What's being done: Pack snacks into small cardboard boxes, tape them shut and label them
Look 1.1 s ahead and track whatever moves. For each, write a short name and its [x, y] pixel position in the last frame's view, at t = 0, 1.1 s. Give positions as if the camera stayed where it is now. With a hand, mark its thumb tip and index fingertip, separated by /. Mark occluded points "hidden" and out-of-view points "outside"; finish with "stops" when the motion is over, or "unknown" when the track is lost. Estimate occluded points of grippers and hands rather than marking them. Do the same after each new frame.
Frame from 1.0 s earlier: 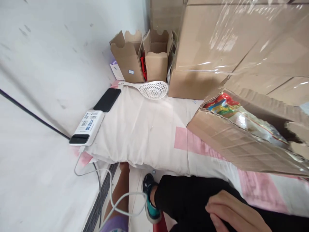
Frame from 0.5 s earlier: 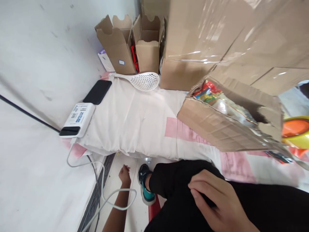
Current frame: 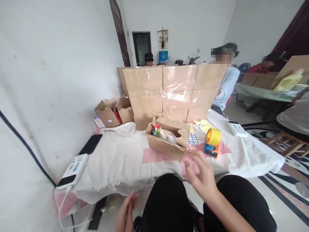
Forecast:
left hand: [134, 196]/[136, 187] [153, 130]/[147, 121]
right hand: [186, 163]/[184, 158] [184, 123]/[179, 121]

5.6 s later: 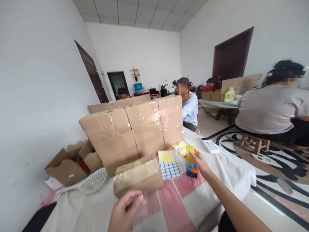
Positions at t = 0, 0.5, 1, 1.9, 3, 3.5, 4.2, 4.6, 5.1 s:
small cardboard box with old tape: [138, 178] [138, 178] [138, 178] [137, 179] [139, 178] [141, 177] [140, 178] [151, 171] [195, 117]
strip of clear tape: [142, 205] [121, 198] [145, 205] [122, 173] [126, 172] [130, 173] hidden hidden hidden
left hand: [141, 192]/[141, 194] [124, 196]/[118, 186] [143, 214]/[140, 196] [126, 189]/[131, 179] [122, 189]/[126, 180] [125, 192]/[134, 177] [127, 192]/[137, 181] [127, 195]/[127, 184] unknown
right hand: [189, 150]/[188, 154] [185, 154]/[192, 151] [148, 213]/[146, 213] [119, 166]/[122, 171] [130, 158]/[133, 162] [134, 167]/[138, 162] [159, 193]/[157, 157] [175, 180]/[174, 149] [197, 129]/[209, 119]

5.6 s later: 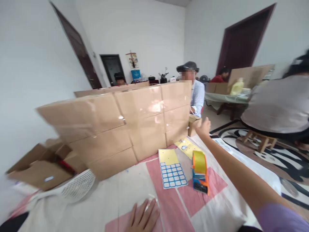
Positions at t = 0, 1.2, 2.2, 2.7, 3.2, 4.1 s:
small cardboard box with notched flaps: [39, 169] [34, 168] [105, 196] [98, 201] [90, 205] outside
purple tissue pack: [23, 186] [23, 186] [23, 186] [32, 175] outside [75, 226]
left hand: [156, 228]/[161, 211] outside/[83, 208] outside [40, 177]/[25, 181] outside outside/[58, 229]
right hand: [194, 126]/[204, 118] [37, 163]/[36, 166] [139, 176]/[136, 162] unknown

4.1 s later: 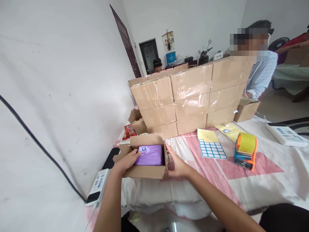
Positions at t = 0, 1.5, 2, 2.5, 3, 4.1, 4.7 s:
small cardboard box with notched flaps: [144, 158] [157, 160] [167, 168] [169, 167] [168, 171] [163, 169] [163, 169]
tape dispenser with yellow roll: [246, 151] [246, 151] [246, 151] [242, 152] [231, 154] [223, 157] [244, 147]
left hand: [142, 152]/[143, 153] [151, 160]/[151, 150] [164, 168]/[161, 153] [166, 170]/[161, 157] [182, 170]/[167, 152] [243, 202]/[245, 201] [253, 209]/[268, 209]
right hand: [165, 175]/[165, 144] [170, 160]/[167, 147] [184, 170]/[180, 155] [252, 146]/[252, 144] [235, 160]/[234, 156] [251, 151]/[239, 160] [264, 139]/[254, 138]

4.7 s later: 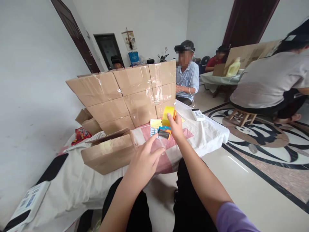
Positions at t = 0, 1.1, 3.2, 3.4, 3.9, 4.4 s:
small cardboard box with notched flaps: [109, 153] [109, 153] [109, 153] [109, 153] [109, 153] [117, 152]
strip of clear tape: hidden [157, 151] [134, 159] [134, 158] [127, 148] [115, 140]
left hand: [157, 153]/[165, 151] [158, 145]/[159, 148] [131, 152]/[132, 154] [130, 152]/[132, 155] [119, 154]/[123, 161] [106, 147]/[110, 140]

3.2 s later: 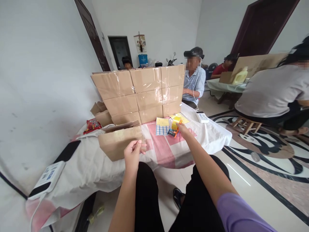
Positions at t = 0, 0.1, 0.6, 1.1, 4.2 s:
small cardboard box with notched flaps: [121, 141] [121, 141] [121, 141] [126, 142] [188, 102]
strip of clear tape: [143, 147] [144, 146] [139, 136] [130, 128] hidden
left hand: [141, 140]/[142, 143] [141, 140]/[142, 143] [131, 141]/[133, 148] [119, 135]/[122, 130] unknown

